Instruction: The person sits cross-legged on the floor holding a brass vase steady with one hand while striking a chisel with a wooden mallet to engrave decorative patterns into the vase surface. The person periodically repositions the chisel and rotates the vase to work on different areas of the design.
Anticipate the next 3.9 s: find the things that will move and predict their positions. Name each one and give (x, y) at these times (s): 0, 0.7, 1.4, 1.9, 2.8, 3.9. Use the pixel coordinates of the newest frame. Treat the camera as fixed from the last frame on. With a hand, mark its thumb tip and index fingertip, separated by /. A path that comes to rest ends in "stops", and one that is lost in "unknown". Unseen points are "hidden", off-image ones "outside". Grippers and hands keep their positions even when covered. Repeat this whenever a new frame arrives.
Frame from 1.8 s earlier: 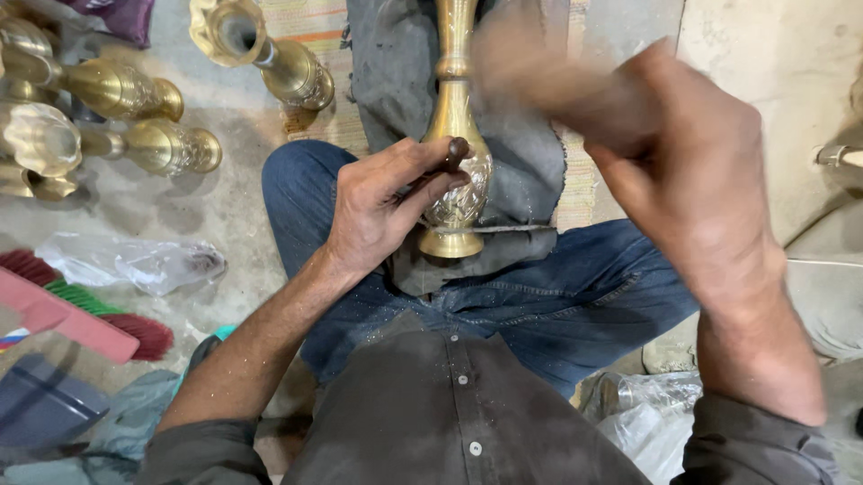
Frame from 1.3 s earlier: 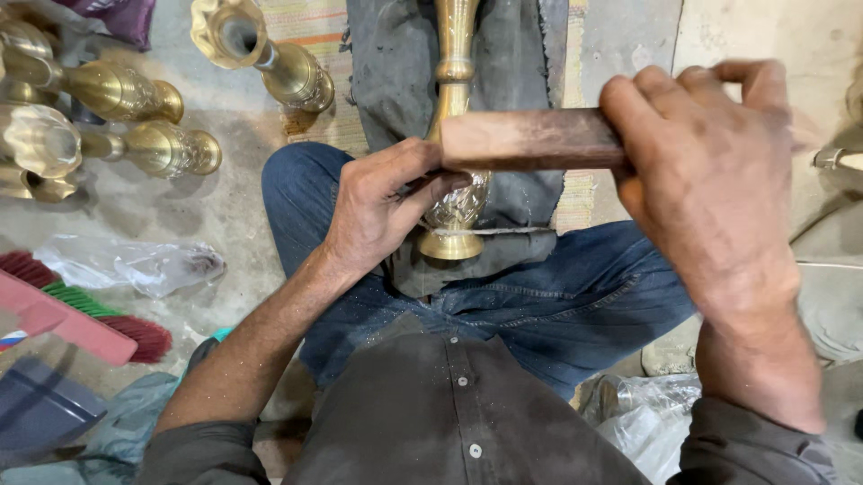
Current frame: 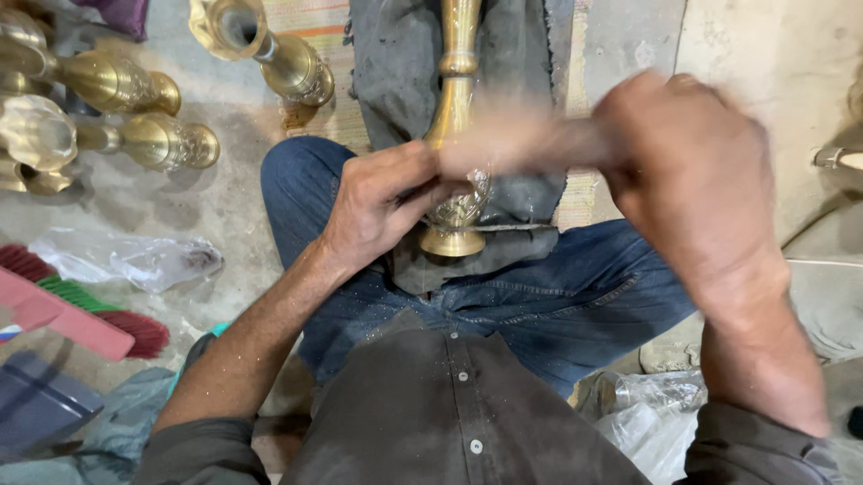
wooden mallet stick: (600, 141) (601, 125) (532, 89) (503, 101) (524, 120) (584, 162)
metal chisel: hidden (419, 178) (413, 153) (412, 164) (415, 164) hidden
left hand: (454, 192)/(453, 162) (453, 180)/(447, 153) (449, 159)/(426, 142) (446, 162)/(427, 154) (444, 173)/(422, 180) (434, 184)/(410, 172)
right hand: (613, 151)/(627, 118) (619, 131)/(623, 110) (577, 69)/(558, 57) (578, 86)/(550, 67) (604, 122)/(584, 102) (610, 154)/(627, 165)

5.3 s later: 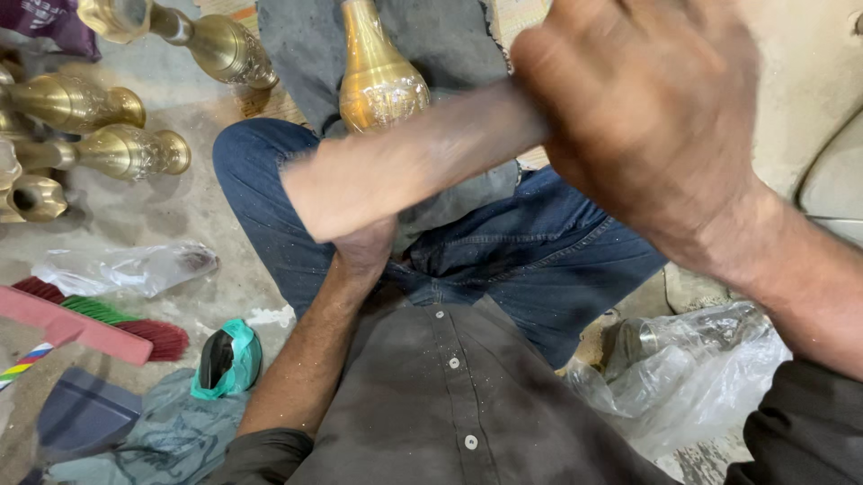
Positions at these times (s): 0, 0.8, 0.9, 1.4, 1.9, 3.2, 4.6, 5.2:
wooden mallet stick: (519, 115) (510, 27) (455, 56) (463, 47) (480, 20) (505, 38) (529, 72) (550, 108)
metal chisel: hidden (293, 107) (267, 56) (307, 61) hidden hidden hidden hidden
engraved brass vase: (378, 74) (378, 74) (383, 81) (410, 80) (399, 70) stops
left hand: (396, 161)/(370, 149) (310, 104)/(291, 99) (267, 39)/(257, 29) (335, 56)/(293, 14) (418, 126)/(386, 110) (426, 131)/(393, 122) (434, 156)/(393, 135) (431, 164)/(410, 137)
right hand: (556, 62)/(579, 69) (459, 80)/(480, 14) (429, 109)/(456, 64) (446, 103)/(482, 56) (488, 30)/outside (559, 54)/(540, 32) (579, 72)/(573, 52) (578, 81)/(581, 59)

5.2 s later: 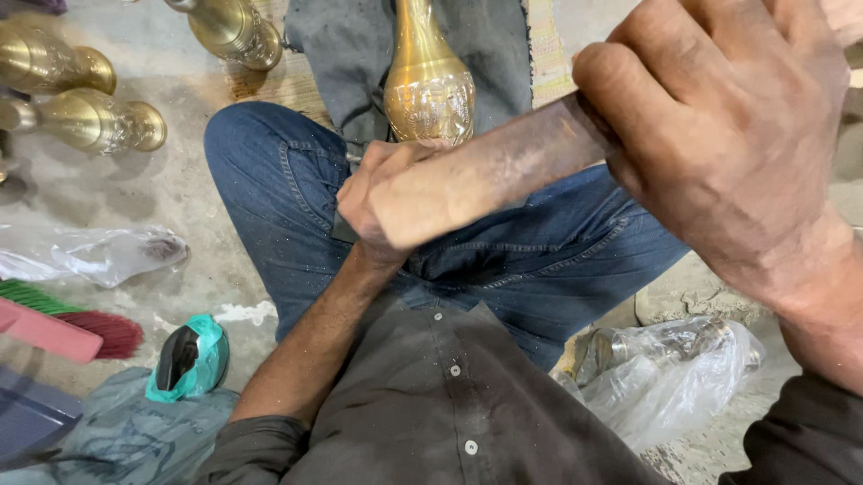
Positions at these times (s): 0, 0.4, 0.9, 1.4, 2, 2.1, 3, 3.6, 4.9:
wooden mallet stick: (587, 128) (583, 120) (590, 145) (505, 83) (508, 83) (543, 60) (630, 57) (609, 69) (594, 107)
metal chisel: hidden hidden (428, 158) (316, 39) outside (421, 23) (476, 72) (483, 74) (483, 95)
engraved brass vase: (426, 74) (426, 74) (426, 74) (425, 65) (426, 71) (419, 37) stops
left hand: (443, 169)/(428, 140) (438, 166)/(410, 140) (452, 163)/(422, 144) (330, 28)/(310, 15) (406, 13)/(396, 2) (443, 66)/(431, 21) (474, 106)/(481, 56) (486, 105)/(492, 51) (475, 127)/(494, 78)
right hand: (614, 106)/(626, 86) (617, 115)/(629, 97) (617, 108)/(633, 89) (468, 120)/(494, 64) (485, 113)/(513, 87) (502, 94)/(537, 81) (597, 65)/(634, 59) (602, 85)/(621, 76) (596, 103)/(615, 97)

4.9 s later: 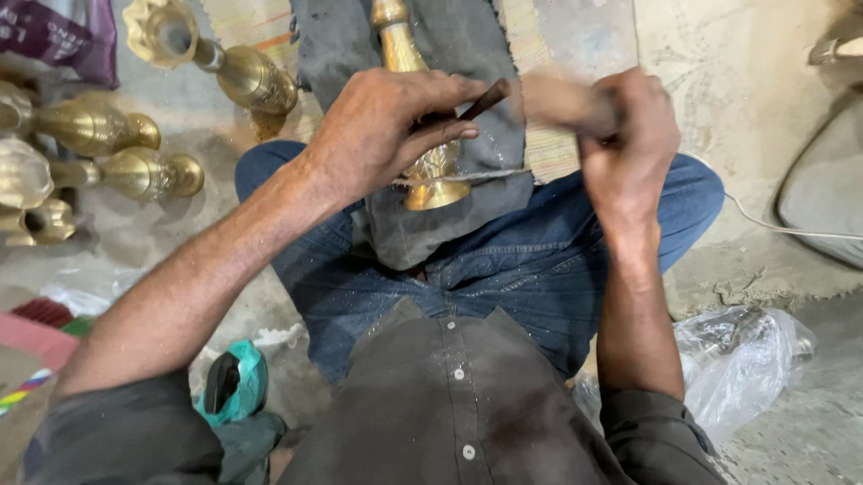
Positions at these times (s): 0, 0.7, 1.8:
wooden mallet stick: (587, 108) (625, 105) (636, 115)
metal chisel: (475, 109) (473, 120) (465, 141)
left hand: (471, 139)/(484, 92) (466, 148)/(483, 99) (441, 162)/(472, 132)
right hand: (588, 104)/(604, 96) (591, 94)/(608, 100) (602, 96)/(637, 92)

